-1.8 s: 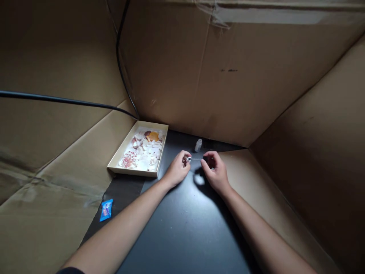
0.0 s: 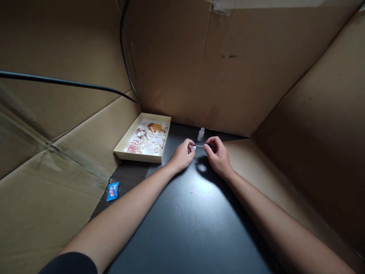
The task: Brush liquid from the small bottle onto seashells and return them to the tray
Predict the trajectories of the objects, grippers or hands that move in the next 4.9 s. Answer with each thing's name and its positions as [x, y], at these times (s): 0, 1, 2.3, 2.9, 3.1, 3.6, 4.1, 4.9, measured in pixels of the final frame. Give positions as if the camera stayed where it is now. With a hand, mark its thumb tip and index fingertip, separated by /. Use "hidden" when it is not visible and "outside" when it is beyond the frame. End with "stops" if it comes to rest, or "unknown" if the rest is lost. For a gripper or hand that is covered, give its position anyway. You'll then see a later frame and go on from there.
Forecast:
left hand: [194, 150]/[195, 147] [194, 151]/[196, 145] [194, 150]/[194, 146] [196, 152]/[195, 147] [198, 152]/[195, 149] [200, 152]/[194, 149] [201, 153]/[193, 153] [186, 151]/[185, 149]

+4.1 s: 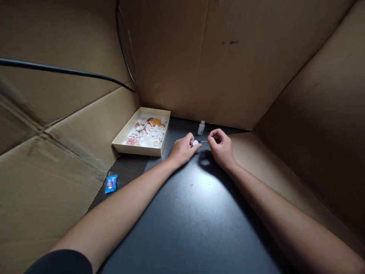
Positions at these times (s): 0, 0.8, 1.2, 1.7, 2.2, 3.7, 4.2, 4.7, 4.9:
small white seashell: [196, 143] [187, 141] [197, 144] [196, 149] [194, 141] stops
left hand: [201, 145]/[193, 145] [185, 144]/[185, 142] [196, 147]/[198, 142] [196, 152]/[196, 147] [195, 144]/[196, 138] [194, 142]/[196, 137] [195, 143]/[194, 137] [194, 143]/[192, 136] [195, 142]/[195, 140]
right hand: [208, 138]/[210, 139] [206, 137]/[208, 139] [209, 135]/[210, 137] [209, 135]/[210, 137] [205, 137]/[208, 136] [203, 138]/[202, 134] [203, 138]/[201, 134] [204, 138]/[203, 134] [204, 138]/[204, 135]

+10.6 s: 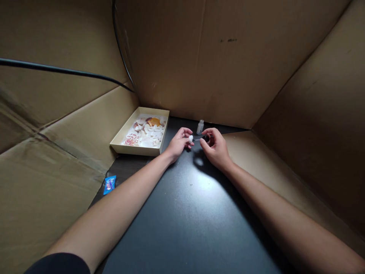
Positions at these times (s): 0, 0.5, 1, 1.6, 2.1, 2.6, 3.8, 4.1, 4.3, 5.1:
left hand: [191, 139]/[191, 134] [191, 139]/[192, 135] [191, 139]/[192, 135] [191, 138]/[191, 135] [192, 138]/[192, 137] [188, 138]/[193, 135] [193, 137]/[191, 137] [194, 138]/[192, 139] [194, 139]/[192, 140] [197, 143]/[192, 145]
right hand: [202, 140]/[203, 135] [203, 139]/[204, 135] [202, 140]/[204, 135] [202, 140]/[204, 134] [202, 139]/[204, 135] [202, 139]/[203, 138] [205, 136]/[202, 139] [207, 134]/[203, 140] [205, 135]/[202, 142] [202, 137]/[205, 144]

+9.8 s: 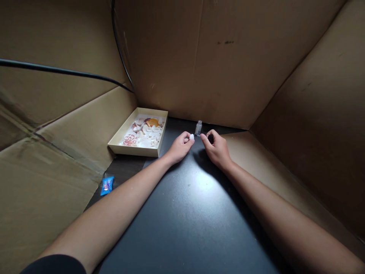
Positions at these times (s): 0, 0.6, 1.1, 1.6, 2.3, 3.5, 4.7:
left hand: [196, 140]/[192, 141] [194, 140]/[191, 140] [195, 140]/[194, 137] [193, 141]/[193, 138] [194, 141]/[192, 136] [193, 143]/[192, 137] [197, 142]/[198, 135]

